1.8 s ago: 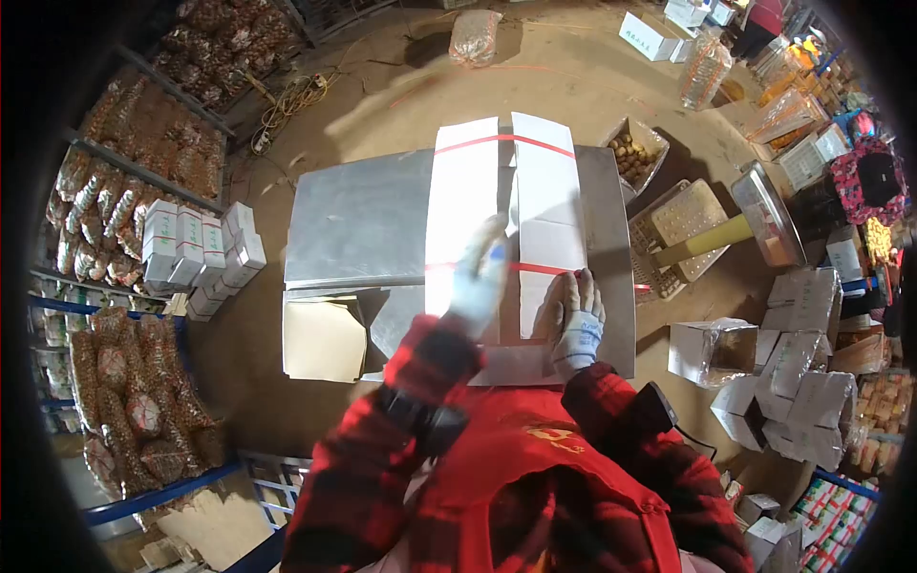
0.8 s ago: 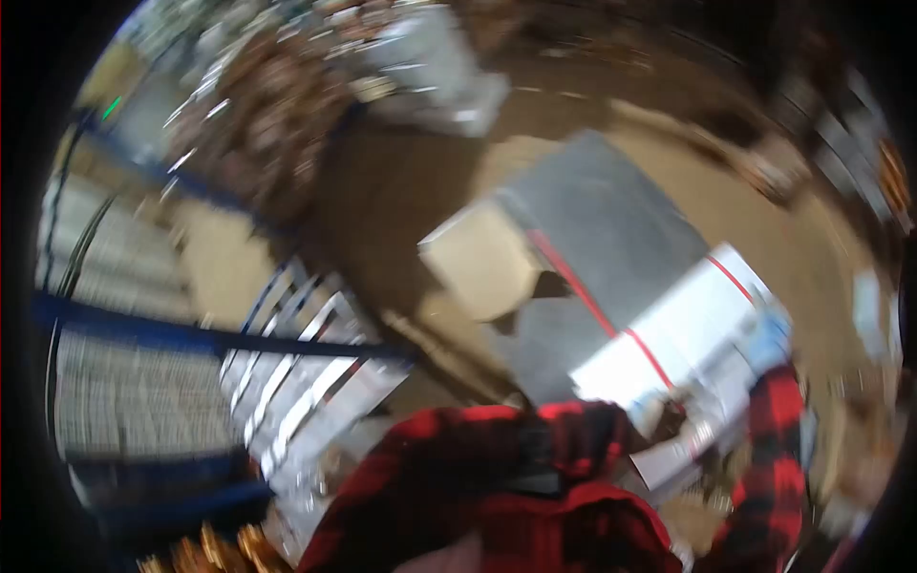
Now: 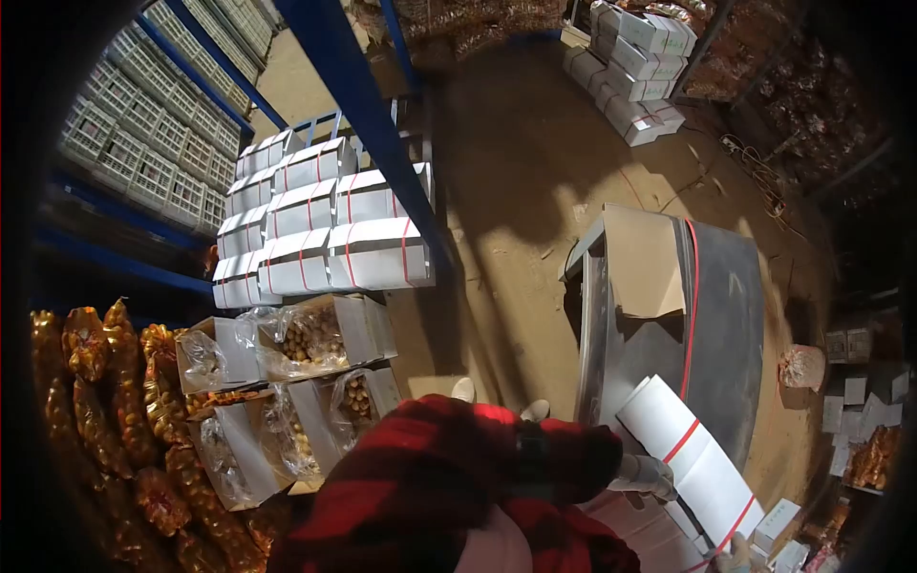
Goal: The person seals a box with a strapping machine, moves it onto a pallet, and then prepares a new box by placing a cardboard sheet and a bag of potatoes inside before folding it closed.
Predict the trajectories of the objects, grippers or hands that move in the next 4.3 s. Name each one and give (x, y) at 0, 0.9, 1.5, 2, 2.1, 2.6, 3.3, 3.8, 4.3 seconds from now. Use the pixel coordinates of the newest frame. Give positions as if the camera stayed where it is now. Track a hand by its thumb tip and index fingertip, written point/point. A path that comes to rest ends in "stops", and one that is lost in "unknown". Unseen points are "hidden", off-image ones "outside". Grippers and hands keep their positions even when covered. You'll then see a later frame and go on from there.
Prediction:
white carton with red straps: (676, 487) (484, 271) (498, 62) (431, 23) (424, 19) (402, 1) (360, 11) (278, 27) (248, 48)
left hand: (673, 499)/(663, 501) (441, 308)/(436, 312) (477, 74)/(478, 85) (423, 26)/(427, 33) (415, 19)/(419, 25) outside outside/(357, 4) (280, 21)/(282, 23) (258, 36)/(263, 34)
right hand: (715, 554)/(729, 536) (589, 404)/(574, 395) (589, 75)/(580, 72) (498, 8)/(494, 9) (486, 4)/(483, 5) outside outside outside (264, 26)/(265, 27)

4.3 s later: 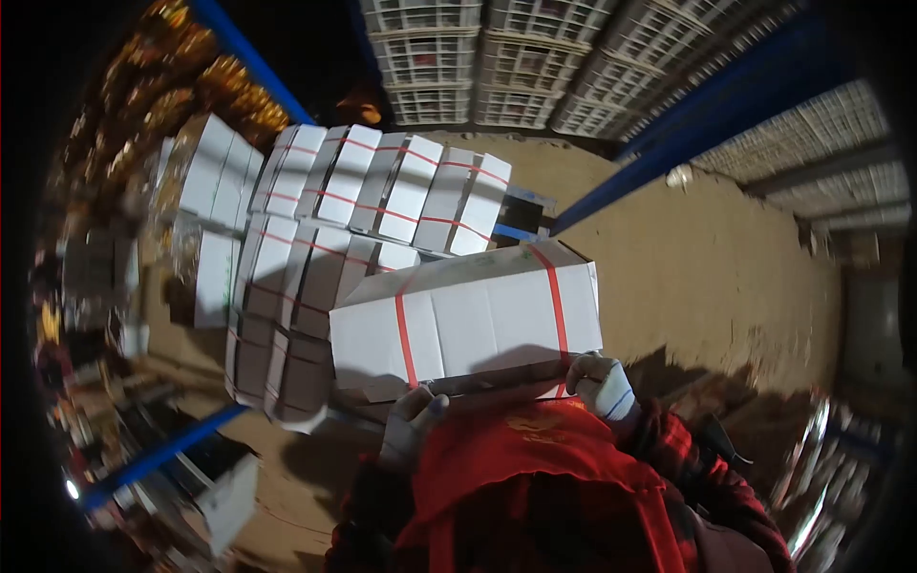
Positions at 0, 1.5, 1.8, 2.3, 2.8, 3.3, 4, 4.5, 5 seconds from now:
white carton with red straps: (467, 329) (538, 266) (542, 222) (532, 223) (537, 212) (529, 219) (529, 237) (529, 235) (525, 230)
left hand: (446, 398)/(439, 414) (571, 281)/(581, 287) (556, 226)/(566, 233) (556, 233)/(561, 234) (537, 208)/(544, 207) (521, 225)/(526, 222) (524, 239)/(529, 240) (525, 229)/(531, 228) (526, 224)/(528, 223)
right hand: (583, 383)/(572, 388) (548, 200)/(546, 205) (565, 162)/(563, 165) (566, 186)/(567, 185) (556, 163)/(558, 160) (539, 181)/(539, 178) (539, 201)/(535, 194) stops

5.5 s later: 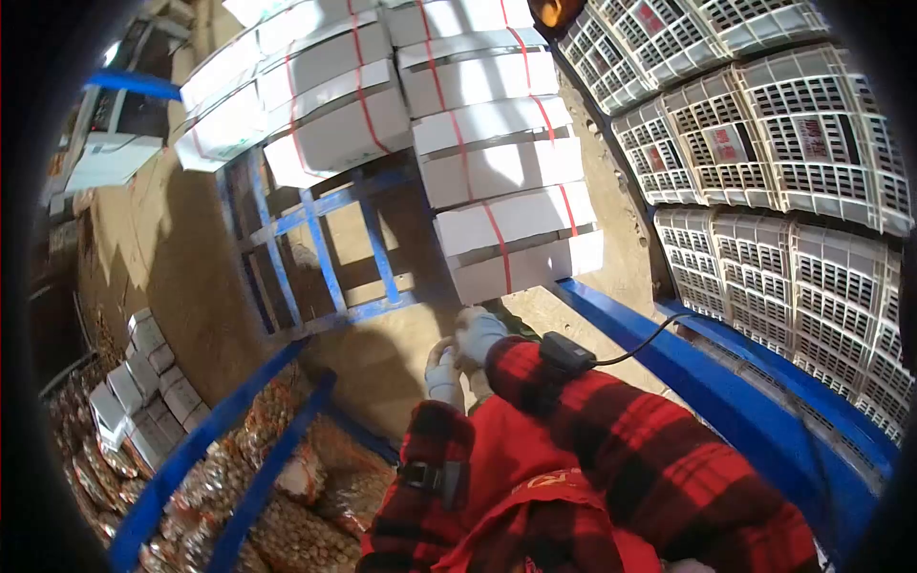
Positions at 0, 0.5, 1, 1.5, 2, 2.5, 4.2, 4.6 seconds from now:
left hand: (447, 347)/(449, 336) (569, 542)/(575, 515) (855, 467)/(865, 431) unknown
right hand: (460, 331)/(463, 323) (617, 462)/(615, 456) (666, 428)/(662, 430) (716, 359)/(710, 357) (749, 341)/(730, 335) (563, 392)/(567, 392) (81, 182)/(85, 181) unknown

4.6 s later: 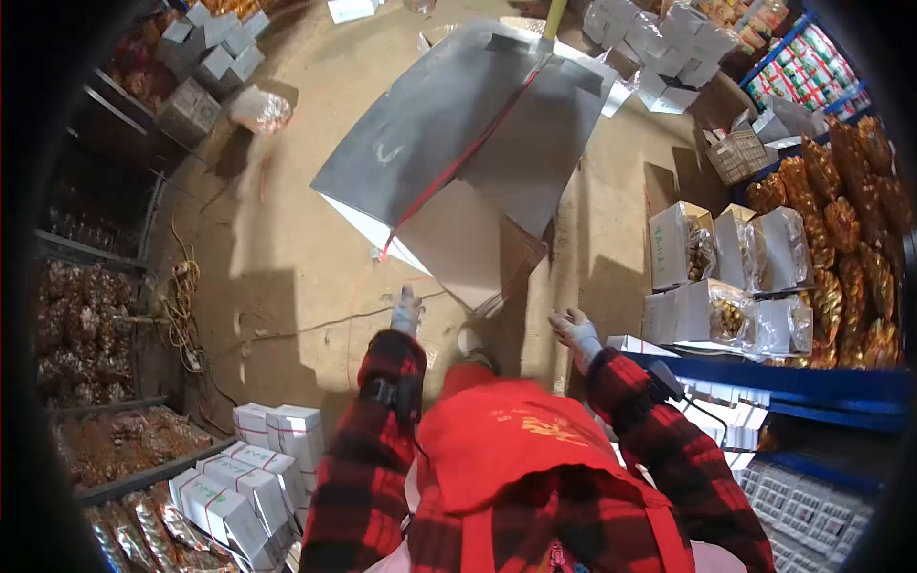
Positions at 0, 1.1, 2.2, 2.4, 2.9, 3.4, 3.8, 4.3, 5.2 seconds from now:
open carton of potatoes: (683, 246) (683, 246) (683, 246) (683, 246) (683, 246) (683, 246) (683, 247) (674, 243) (736, 156)
clear plastic bag of potatoes: (698, 248) (698, 248) (698, 248) (698, 248) (697, 236) (693, 241) (692, 240) (682, 237) (737, 151)
left hand: (403, 287)/(410, 291) (437, 203)/(431, 197) (681, 178)/(677, 176) (685, 194)/(678, 189) (688, 213)/(683, 216) (703, 208)/(702, 205) (689, 212)/(682, 208) (673, 204)/(665, 199) (715, 112)/(707, 111)
right hand: (551, 315)/(565, 306) (686, 236)/(681, 238) (725, 260)/(723, 266) (719, 258)/(721, 267) (704, 254)/(702, 259) (697, 255)/(694, 256) (700, 279)/(702, 289) (695, 277)/(696, 289) (776, 188)/(776, 192)

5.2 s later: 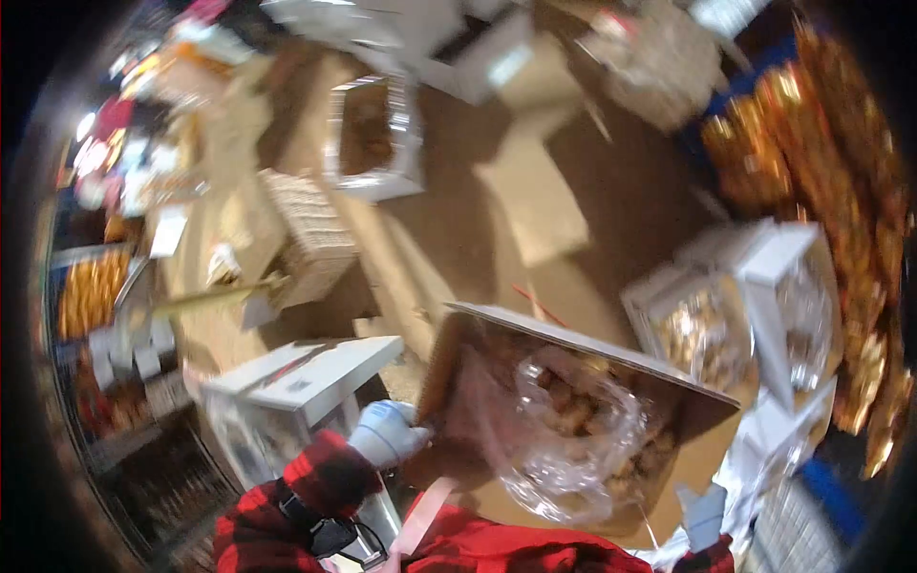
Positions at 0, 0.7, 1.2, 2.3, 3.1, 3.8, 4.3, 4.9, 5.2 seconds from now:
open carton of potatoes: (566, 427) (409, 572) outside (270, 542) (260, 533) (271, 550) (276, 551) (279, 547) (280, 555)
clear plastic bag of potatoes: (562, 427) (418, 569) outside (269, 542) (261, 541) (278, 557) (270, 552) (270, 547) (268, 557)
left hand: (433, 428)/(419, 428) outside outside outside outside outside outside outside outside
right hand: (679, 486)/(682, 486) (526, 514)/(545, 491) (270, 572)/(260, 554) (202, 517)/(196, 512) (267, 564)/(256, 539) (249, 565)/(227, 561) (256, 570)/(250, 566) outside/(266, 570) outside

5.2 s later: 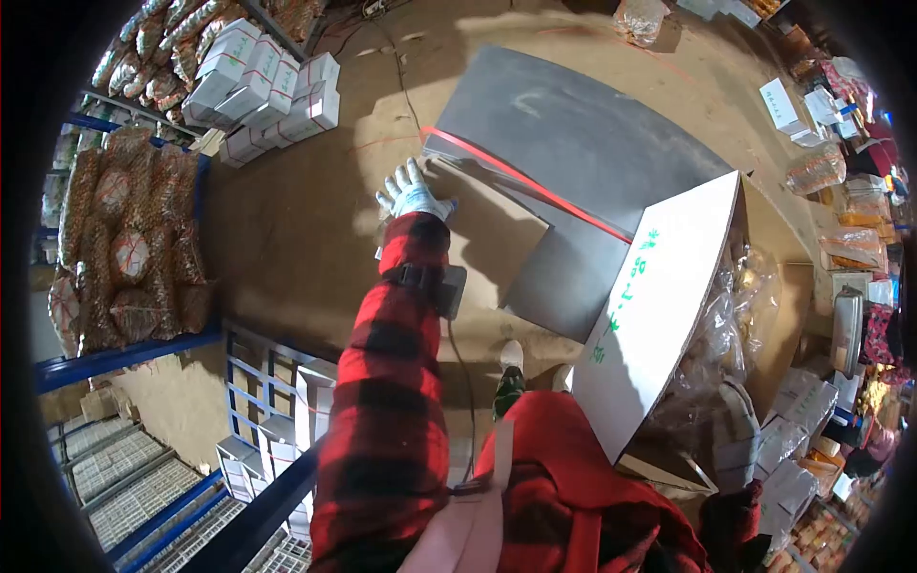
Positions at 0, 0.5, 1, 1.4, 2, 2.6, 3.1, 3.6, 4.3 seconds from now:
open carton of potatoes: (695, 329) (696, 329) (722, 341) stops
thin cardboard sheet: (473, 233) (475, 231) (580, 217) (620, 259) (652, 283) (830, 321) (781, 358) (711, 327) (709, 350)
small bunch of cardboard sheets: (470, 236) (471, 233) (568, 243) (565, 339) (583, 374) (485, 167) (489, 214) stops
left hand: (453, 202)/(413, 164) (443, 207)/(435, 191) (553, 317)/(542, 292) (592, 434)/(595, 350) (590, 462)/(609, 351) (411, 192)/(423, 190) (409, 250)/(374, 242) (718, 398)/(730, 354) (742, 373)/(750, 330)
right hand: (724, 418)/(727, 391) (709, 437)/(716, 415) (564, 333)/(565, 299) (557, 422)/(551, 379) (609, 400)/(588, 389) (781, 414)/(778, 405) (804, 437)/(797, 426) (718, 457)/(706, 446) (759, 318)/(754, 296)

